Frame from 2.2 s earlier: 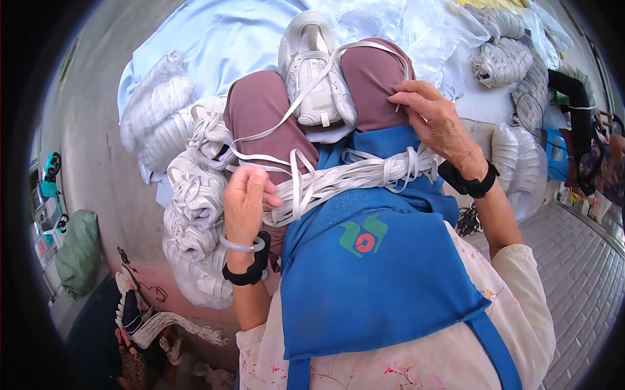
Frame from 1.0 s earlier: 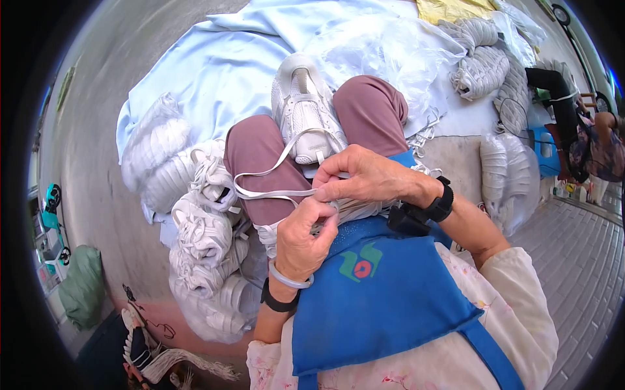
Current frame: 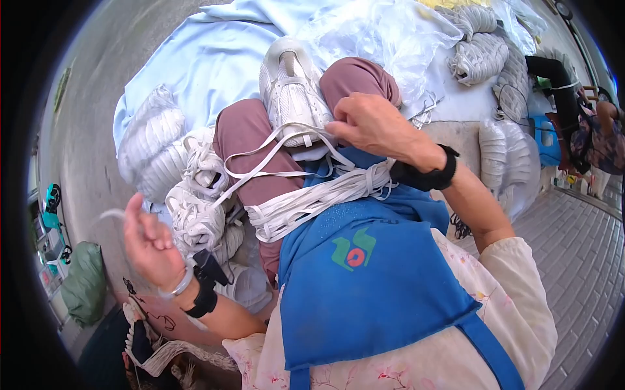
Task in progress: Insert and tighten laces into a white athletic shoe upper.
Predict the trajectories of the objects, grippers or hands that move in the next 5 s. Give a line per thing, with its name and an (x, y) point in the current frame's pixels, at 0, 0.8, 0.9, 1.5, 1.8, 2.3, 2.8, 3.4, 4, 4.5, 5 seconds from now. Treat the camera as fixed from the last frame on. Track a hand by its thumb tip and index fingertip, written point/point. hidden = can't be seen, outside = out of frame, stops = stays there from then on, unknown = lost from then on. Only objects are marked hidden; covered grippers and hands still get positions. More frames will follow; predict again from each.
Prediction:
flat white shoelace: (291, 135) (293, 120) (289, 119) (286, 134) (310, 155) (307, 164) stops
left hand: (125, 215)/(132, 192) (283, 129)/(268, 125) (278, 131)/(266, 124) (85, 266)/(87, 243) (139, 177)/(160, 165) (249, 95)/(259, 93) (278, 93)/(274, 98) (276, 87)/(272, 94) (280, 94)/(276, 100) stops
right hand: (334, 130)/(343, 122) (322, 137)/(327, 130) (323, 137)/(330, 129) (571, 59)/(568, 46) (462, 31)/(455, 24) (299, 88)/(303, 89) (301, 87)/(304, 87) (300, 82)/(303, 84) (300, 85)/(302, 87) stops

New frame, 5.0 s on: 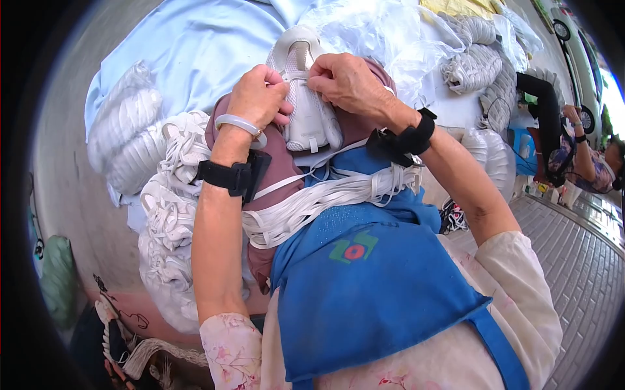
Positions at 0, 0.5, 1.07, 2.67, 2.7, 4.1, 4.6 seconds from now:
right hand: (317, 81)/(319, 83) (307, 80)/(311, 81) (318, 83)/(317, 82) (316, 75)/(314, 74) (314, 75)/(313, 74) (334, 72)/(334, 64) (335, 72)/(334, 66)

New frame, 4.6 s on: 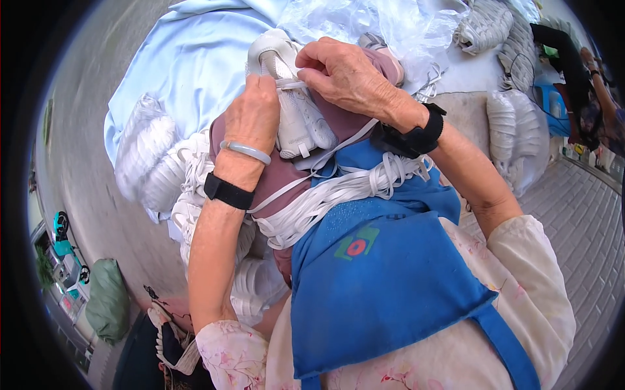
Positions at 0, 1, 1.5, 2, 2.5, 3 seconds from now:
white athletic shoe upper: (291, 99) (282, 73) (279, 72) (291, 98) (278, 86) (278, 86)
flat white shoelace: (314, 172) (307, 180) (303, 180) (302, 179) (294, 188) (287, 195)
left hand: (271, 93)/(267, 90) (238, 127)/(239, 128) (231, 149)/(235, 138) (244, 155)/(245, 137) (247, 154)/(253, 141) (243, 149)/(257, 133)
right hand: (306, 72)/(306, 65) (263, 118)/(260, 112) (274, 116)/(274, 111) (276, 106)/(270, 107) (254, 148)/(263, 151) (252, 155)/(263, 170)

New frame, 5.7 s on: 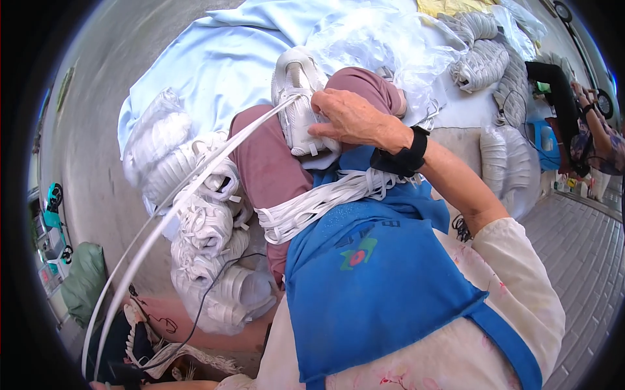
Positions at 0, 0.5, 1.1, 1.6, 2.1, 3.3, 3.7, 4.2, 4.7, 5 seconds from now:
flat white shoelace: (285, 103) (291, 98) (264, 132) (280, 130) (272, 136) (305, 97) (302, 99) (301, 97) (282, 101) (296, 98)
right hand: (313, 130)/(323, 109) (332, 113)/(332, 105) (328, 103)/(321, 102) (325, 143)/(312, 127) (310, 150)/(303, 148) (328, 87)/(327, 83) (327, 98)/(336, 100) (348, 80)/(341, 72) (301, 107)/(303, 105) (314, 90)/(312, 88)

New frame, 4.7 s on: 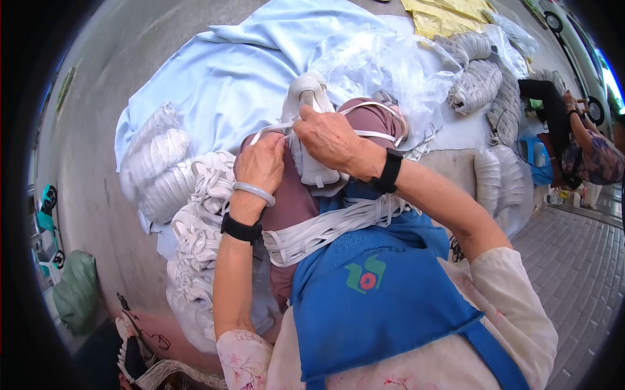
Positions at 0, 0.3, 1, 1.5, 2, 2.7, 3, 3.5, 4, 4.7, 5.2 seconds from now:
white athletic shoe upper: (311, 132) (307, 137) (318, 132) (315, 133) (316, 130) (320, 132) (326, 133) (320, 135) (325, 137) (328, 136) (331, 136)
flat white shoelace: (287, 126) (302, 124) (309, 124) (310, 124) (311, 123) (311, 125) (314, 124) (307, 123) (313, 119) (318, 120) (318, 123)
left hand: (282, 139)/(281, 141) (282, 129)/(281, 133) (288, 123)/(287, 133) (288, 122)/(286, 128) (291, 122)/(285, 126) (297, 123)/(290, 121) (298, 146)/(295, 120) (295, 143)/(287, 121) (317, 129)/(297, 114) (323, 129)/(301, 113) (321, 130)/(302, 115)
right hand: (307, 133)/(308, 131) (321, 117)/(318, 115) (336, 121)/(337, 123) (332, 118)/(334, 122) (334, 120)/(335, 124) (327, 121)/(330, 120) (332, 150)/(338, 129) (326, 141)/(328, 130) (333, 140)/(337, 128) (336, 140)/(339, 129) (341, 139)/(333, 127)

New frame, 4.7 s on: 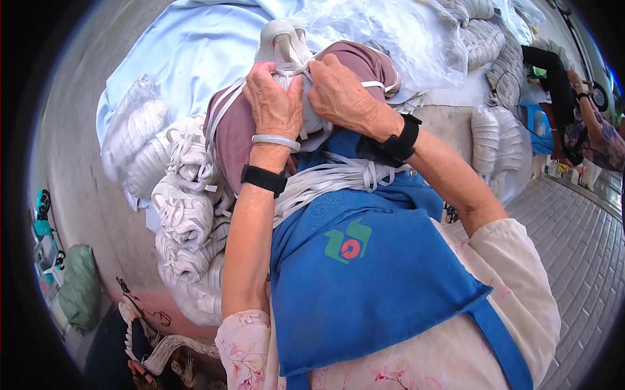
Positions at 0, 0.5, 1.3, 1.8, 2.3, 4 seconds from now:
white athletic shoe upper: (296, 83) (299, 84) (293, 87) (292, 85) (289, 83) (288, 72)
flat white shoelace: (292, 69) (291, 72) (285, 73) (292, 71) (275, 73) (274, 73)
left hand: (298, 79)/(272, 64) (296, 80)/(273, 65) (278, 89)/(271, 88) (277, 105)/(273, 69) (271, 88)/(265, 63) (260, 88)/(266, 78)
right hand: (313, 90)/(317, 78) (319, 89)/(309, 76) (309, 80)/(300, 63) (308, 187)/(309, 183) (283, 82)/(291, 77) (274, 93)/(277, 90)

